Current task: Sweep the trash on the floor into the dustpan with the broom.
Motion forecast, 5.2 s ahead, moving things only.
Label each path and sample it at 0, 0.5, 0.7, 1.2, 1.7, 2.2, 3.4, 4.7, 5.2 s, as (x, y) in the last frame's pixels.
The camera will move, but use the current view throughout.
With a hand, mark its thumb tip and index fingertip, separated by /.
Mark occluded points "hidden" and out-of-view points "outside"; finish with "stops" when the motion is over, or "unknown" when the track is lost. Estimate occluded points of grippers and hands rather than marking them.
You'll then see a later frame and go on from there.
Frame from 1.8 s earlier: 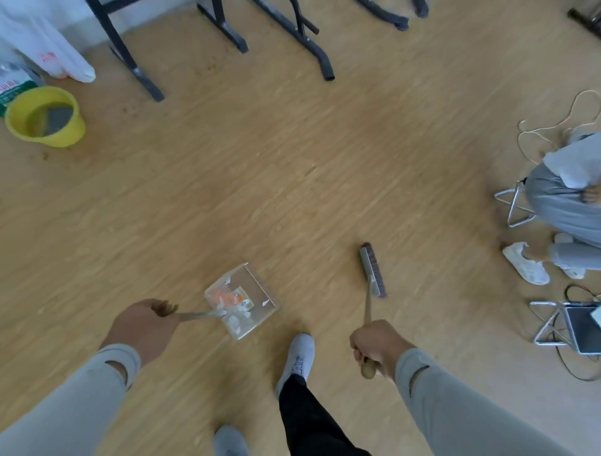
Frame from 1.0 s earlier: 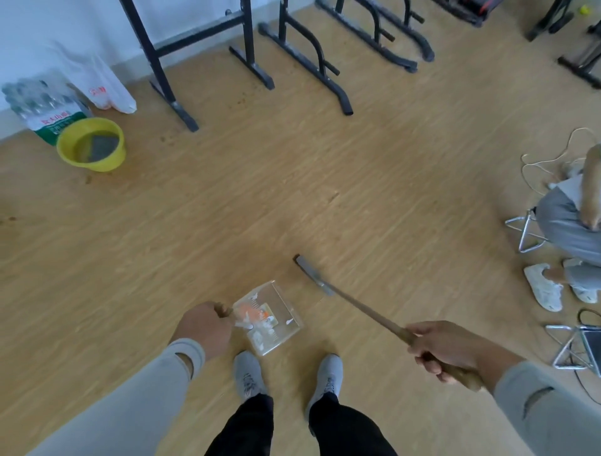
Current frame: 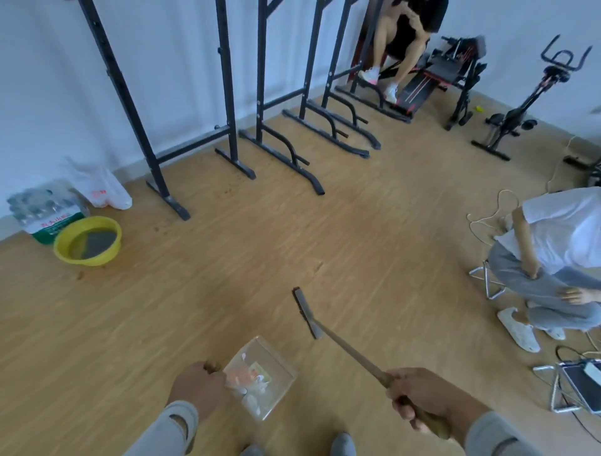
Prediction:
long-handled clear dustpan: (256, 378) (261, 293) (271, 263) (286, 181) (265, 158) (222, 130) (213, 114) (216, 114) (212, 121)
broom with wooden grip: (352, 352) (343, 278) (342, 249) (344, 172) (301, 147) (262, 116) (229, 120) (239, 103) (212, 125)
left hand: (218, 374)/(214, 378) (216, 308)/(212, 313) (225, 273)/(224, 281) (241, 195)/(242, 201) (227, 163)/(231, 167) (197, 135)/(202, 139) (207, 124)/(210, 126) (211, 122)/(214, 124) (216, 130)/(220, 132)
right hand: (394, 402)/(385, 401) (367, 313)/(363, 315) (364, 275)/(362, 278) (372, 198)/(364, 197) (328, 156)/(324, 161) (282, 121)/(285, 126) (251, 125)/(246, 130) (262, 98)/(260, 101) (235, 127)/(227, 130)

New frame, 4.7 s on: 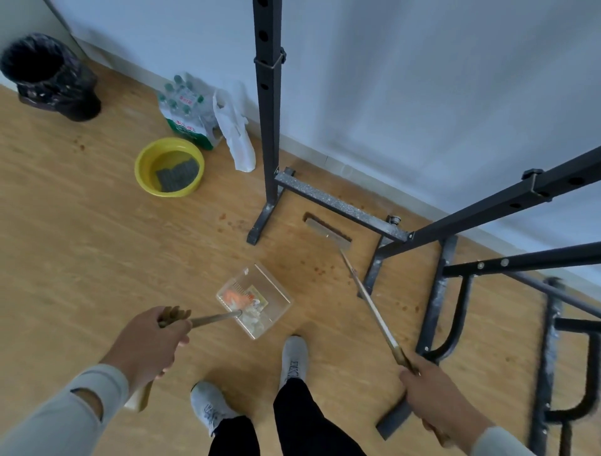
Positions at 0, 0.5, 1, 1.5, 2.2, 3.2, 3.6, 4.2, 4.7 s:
long-handled clear dustpan: (252, 302) (252, 291) (230, 358) (215, 411) outside outside outside (359, 427) outside
broom with wooden grip: (370, 303) (330, 246) (337, 351) (304, 335) (353, 406) outside outside (469, 433) outside
left hand: (187, 323)/(186, 332) (189, 333)/(189, 343) (142, 406)/(141, 419) outside outside outside outside (283, 440)/(282, 446) outside
right hand: (403, 366)/(395, 357) (342, 294)/(340, 272) (400, 437)/(383, 405) (343, 396)/(331, 362) outside outside outside outside outside

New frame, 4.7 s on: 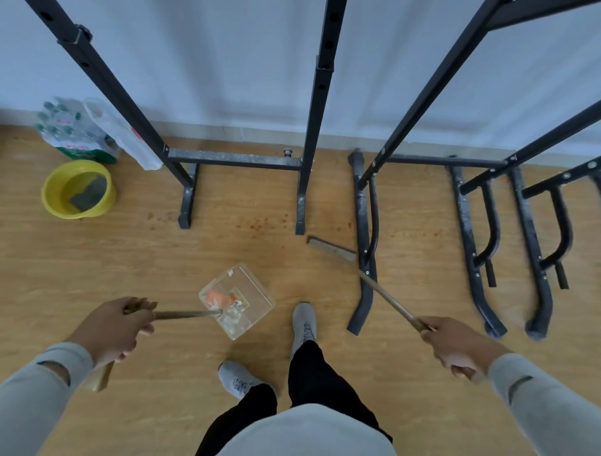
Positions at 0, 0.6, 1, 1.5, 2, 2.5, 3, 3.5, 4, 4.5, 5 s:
long-handled clear dustpan: (235, 302) (172, 346) (123, 381) (113, 387) (116, 385) (116, 377) (113, 376) (115, 378) (117, 387) (118, 389) (126, 399)
broom with wooden grip: (384, 294) (260, 367) (252, 360) (228, 351) (265, 369) (184, 404) (210, 386) (220, 384) (184, 413) (219, 379) (196, 432)
left hand: (147, 316)/(150, 322) (85, 363)/(88, 368) (38, 397)/(39, 406) (28, 411)/(28, 423) (77, 384)/(72, 397) (94, 369)/(90, 379) (91, 368)/(86, 378) (86, 374)/(82, 382) (71, 398)/(68, 409) (70, 400)/(66, 413) (70, 406)/(67, 417)
right hand: (430, 331)/(417, 325) (268, 422)/(262, 432) (289, 408)/(280, 398) (279, 416)/(264, 382) (305, 422)/(293, 412) outside/(208, 454) outside/(223, 435) (256, 449)/(248, 423) outside/(212, 439) (233, 445)/(234, 436) outside

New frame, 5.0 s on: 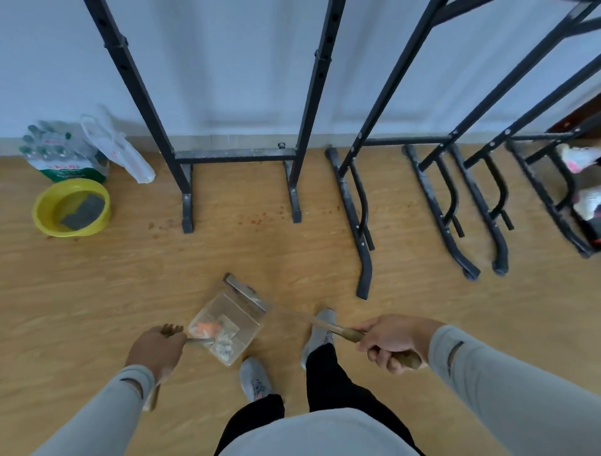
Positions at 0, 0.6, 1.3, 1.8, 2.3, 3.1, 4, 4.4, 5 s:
long-handled clear dustpan: (224, 328) (278, 295) (364, 323) (408, 328) (448, 319) (550, 302) (553, 244) (560, 225) (574, 223)
broom with wooden grip: (305, 318) (383, 301) (457, 323) (502, 330) (540, 336) (599, 297) (588, 234) (592, 215) (592, 204)
left hand: (178, 338)/(176, 350) (224, 297)/(224, 306) (304, 329)/(307, 343) (354, 325)/(355, 338) (396, 299)/(395, 313) (516, 295)/(516, 309) (519, 242)/(517, 250) (541, 235)/(546, 246) (562, 240)/(565, 251)
right hand: (362, 349)/(346, 338) (421, 346)/(408, 336) (502, 362)/(487, 361) (550, 371)/(530, 361) (591, 384)/(578, 382) outside outside outside outside

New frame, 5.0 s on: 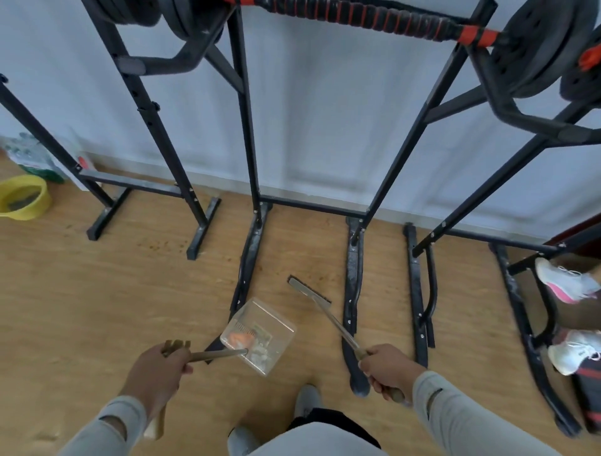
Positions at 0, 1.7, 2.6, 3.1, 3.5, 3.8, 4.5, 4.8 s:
long-handled clear dustpan: (255, 338) (282, 288) (274, 293) (257, 312) (258, 329) (254, 376) (247, 419) (265, 369)
broom with wooden grip: (338, 325) (344, 282) (337, 264) (299, 228) (315, 296) (337, 307) (329, 337) (351, 275)
left hand: (184, 350)/(186, 366) (265, 306)/(265, 310) (256, 317)/(256, 318) (238, 361)/(239, 361) (236, 362)/(238, 367) (228, 426)/(229, 432) outside (227, 420)/(226, 427)
right hand: (370, 371)/(365, 371) (375, 313)/(372, 319) (377, 278)/(372, 278) (315, 253)/(314, 258) (363, 313)/(352, 304) (396, 305)/(387, 302) (379, 363)/(369, 357) (374, 309)/(372, 313)

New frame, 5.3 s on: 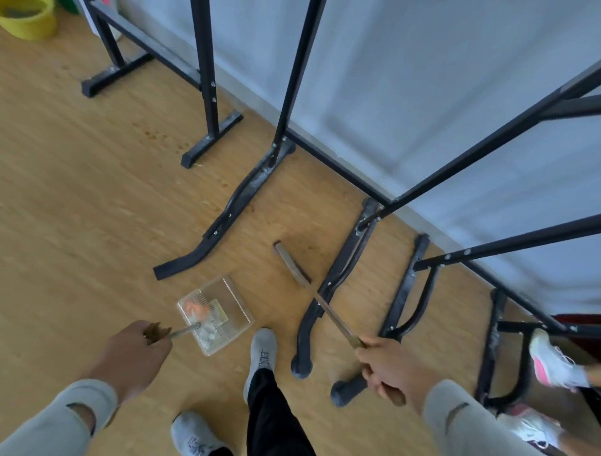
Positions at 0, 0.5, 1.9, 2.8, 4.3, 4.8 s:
long-handled clear dustpan: (213, 316) (201, 322) (197, 287) (195, 287) (135, 386) (118, 411)
broom with wooden grip: (327, 308) (309, 323) (285, 205) (285, 210) (323, 332) (241, 419)
left hand: (169, 336)/(163, 349) (160, 339)/(157, 347) (146, 323)/(146, 332) (145, 311)/(144, 323) (69, 403)/(62, 415) (77, 407)/(69, 422)
right hand: (365, 364)/(357, 343) (327, 381)/(317, 372) (306, 240)/(303, 236) (321, 241)/(314, 239) (369, 398)/(365, 370) outside/(283, 447)

